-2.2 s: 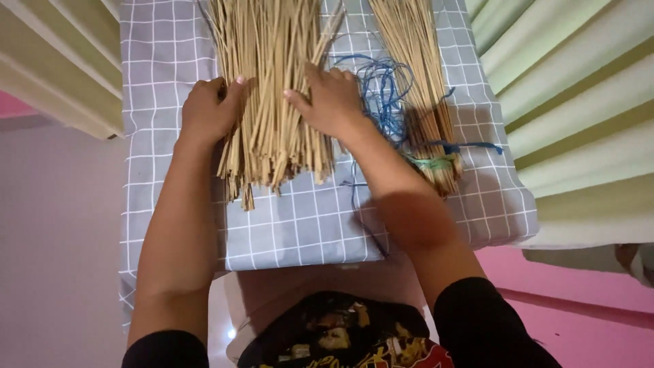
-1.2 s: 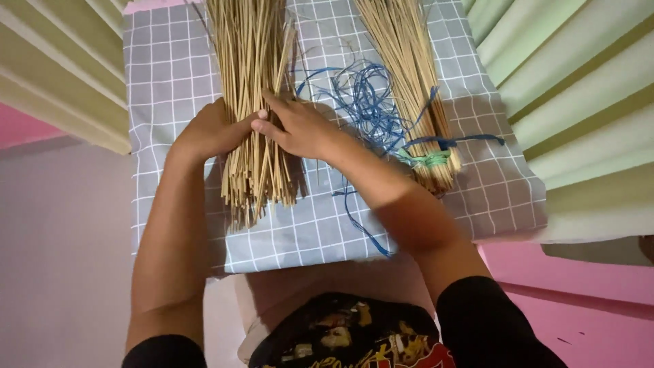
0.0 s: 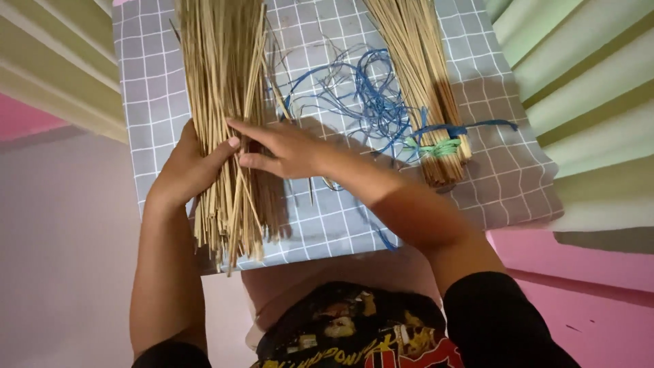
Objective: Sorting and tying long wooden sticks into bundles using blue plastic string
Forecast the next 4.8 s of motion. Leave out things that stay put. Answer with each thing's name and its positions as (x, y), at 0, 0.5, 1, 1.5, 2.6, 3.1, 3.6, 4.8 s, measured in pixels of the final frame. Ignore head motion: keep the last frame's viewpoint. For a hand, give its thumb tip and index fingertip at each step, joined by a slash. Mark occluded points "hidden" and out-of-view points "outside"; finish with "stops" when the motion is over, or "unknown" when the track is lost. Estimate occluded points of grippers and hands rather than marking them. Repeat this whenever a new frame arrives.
large pile of wooden sticks: (225, 112) (236, 114) (223, 111) (220, 114) (196, 134) stops
tangled blue plastic string: (372, 97) (372, 97) (372, 97) (372, 97) (362, 90) (362, 87) (365, 93) (359, 88)
left hand: (247, 128)/(206, 115) (249, 149)/(203, 128) (219, 138)/(205, 126) (162, 124)/(177, 112) (168, 118)/(186, 115) (168, 116)/(182, 114) (172, 125)/(186, 122) (182, 120)/(180, 120)
right hand: (246, 157)/(228, 122) (242, 138)/(232, 113) (259, 110)/(272, 103) (264, 100)/(259, 77) outside (376, 61)/(370, 34) (407, 180)/(407, 163) (380, 111)/(365, 84)

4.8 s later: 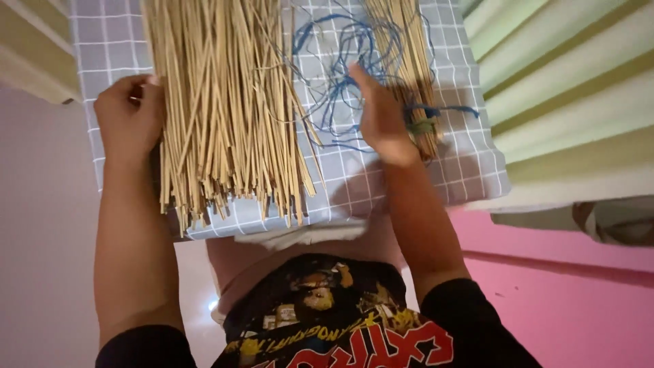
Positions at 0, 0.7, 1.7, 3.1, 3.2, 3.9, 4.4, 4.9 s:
tangled blue plastic string: (349, 74) (363, 80) stops
small bunch of wooden sticks: hidden (141, 83) (140, 83) outside outside outside (293, 14) (321, 11)
left hand: (154, 83)/(149, 83) (146, 91)/(147, 96) (148, 92)/(148, 98) outside (263, 4)/(263, 9) (297, 51)/(297, 56) (269, 45)/(282, 57) (293, 52)/(287, 62)
right hand: (367, 99)/(355, 71) (368, 97)/(374, 69) (362, 101)/(362, 77) (285, 58)/(250, 86) (269, 78)/(267, 91) (289, 69)/(278, 72) (291, 64)/(278, 67) (307, 58)/(299, 65)

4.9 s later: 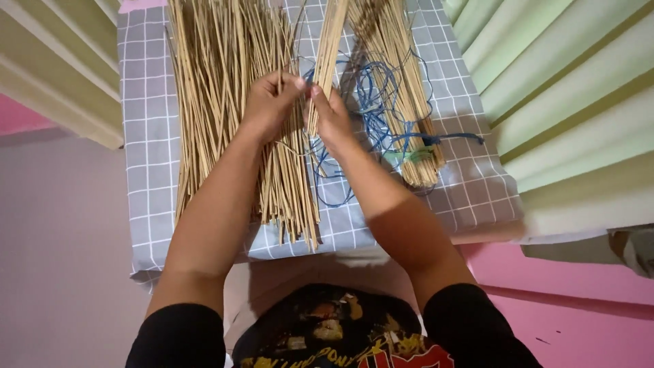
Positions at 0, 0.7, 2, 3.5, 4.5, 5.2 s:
small bunch of wooden sticks: (329, 46) (334, 42) (340, 42) (344, 55) (335, 49) (329, 45)
left hand: (305, 84)/(300, 93) (316, 102)/(307, 88) (324, 98)/(306, 107) (303, 87)/(305, 96) (317, 113)/(309, 107) (317, 100)/(297, 102)
right hand: (318, 88)/(311, 95) (318, 83)/(313, 88) (325, 84)/(311, 84) (332, 78)/(318, 76) (324, 80)/(309, 79) (321, 84)/(308, 89)

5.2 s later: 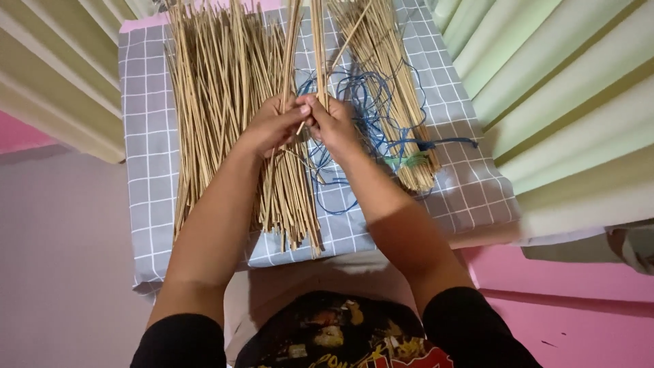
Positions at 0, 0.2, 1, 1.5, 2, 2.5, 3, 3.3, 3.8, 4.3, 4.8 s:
small bunch of wooden sticks: (319, 56) (323, 55) (348, 45) (327, 49) (342, 49) (335, 46) (328, 32) (329, 28) (340, 33) (364, 53) (335, 47)
left hand: (308, 109)/(289, 111) (319, 118)/(304, 115) (290, 92)/(296, 106) (306, 95)/(303, 113) (321, 118)/(306, 120) (312, 110)/(308, 116) (320, 107)/(310, 109) (324, 111)/(313, 110) (308, 108)/(312, 106) (297, 95)/(301, 104) (318, 116)/(310, 119)
right hand: (312, 94)/(300, 98) (314, 91)/(303, 98) (337, 87)/(326, 86) (323, 105)/(313, 104) (316, 100)/(309, 90) (328, 97)/(321, 97) (322, 93)/(312, 95) (323, 92)/(312, 94) (336, 89)/(320, 89) (346, 88)/(331, 90) (331, 88)/(319, 89)

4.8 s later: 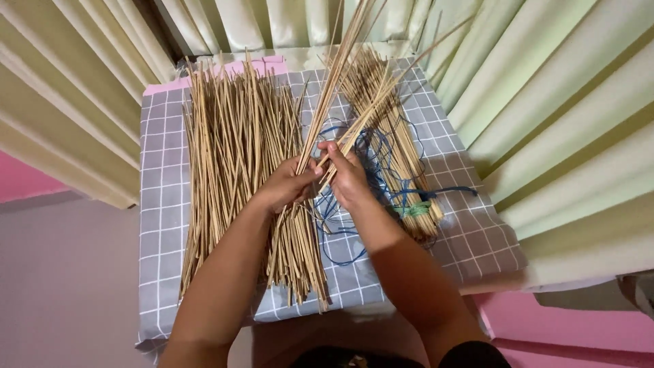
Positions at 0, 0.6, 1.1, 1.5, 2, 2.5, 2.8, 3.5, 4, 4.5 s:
small bunch of wooden sticks: (335, 107) (316, 104) (317, 114) (324, 120) (323, 113) (299, 104) (306, 105) (317, 110) (316, 110) (310, 109)
left hand: (320, 169)/(312, 172) (309, 161)/(312, 163) (321, 173)/(308, 176) (319, 166)/(308, 176) (313, 159)/(313, 177) (299, 159)/(300, 156) (304, 156)/(304, 171) (317, 169)/(313, 176) (316, 171)/(315, 174) (302, 160)/(300, 166)
right hand: (332, 143)/(321, 143) (339, 138)/(317, 149) (319, 141)/(311, 150) (326, 143)/(316, 158) (331, 137)/(313, 149) (329, 141)/(309, 145) (331, 140)/(311, 145) (323, 144)/(307, 146) (319, 145)/(301, 148) (352, 138)/(322, 138)

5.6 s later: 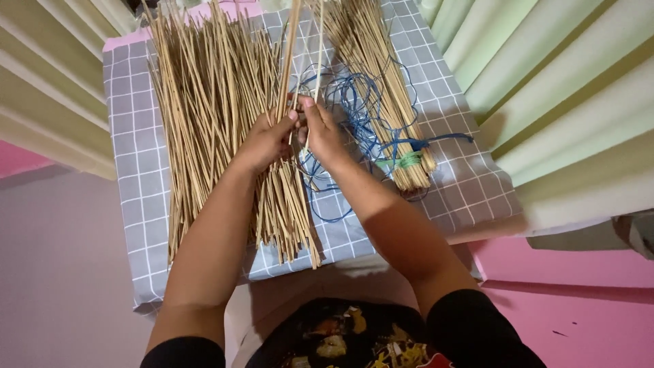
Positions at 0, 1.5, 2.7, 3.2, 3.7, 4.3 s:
small bunch of wooden sticks: (290, 59) (333, 66) (355, 60) (314, 48) (320, 54) (283, 57)
left hand: (295, 108)/(293, 125) (303, 141)/(314, 140) (273, 99)/(276, 108) (264, 97)/(266, 109) (217, 80)/(222, 89) (175, 145)/(154, 154)
right hand: (309, 98)/(292, 107) (277, 132)/(286, 92) (300, 99)/(299, 114) (299, 99)/(300, 115) (307, 97)/(300, 105) (283, 115)/(297, 132)

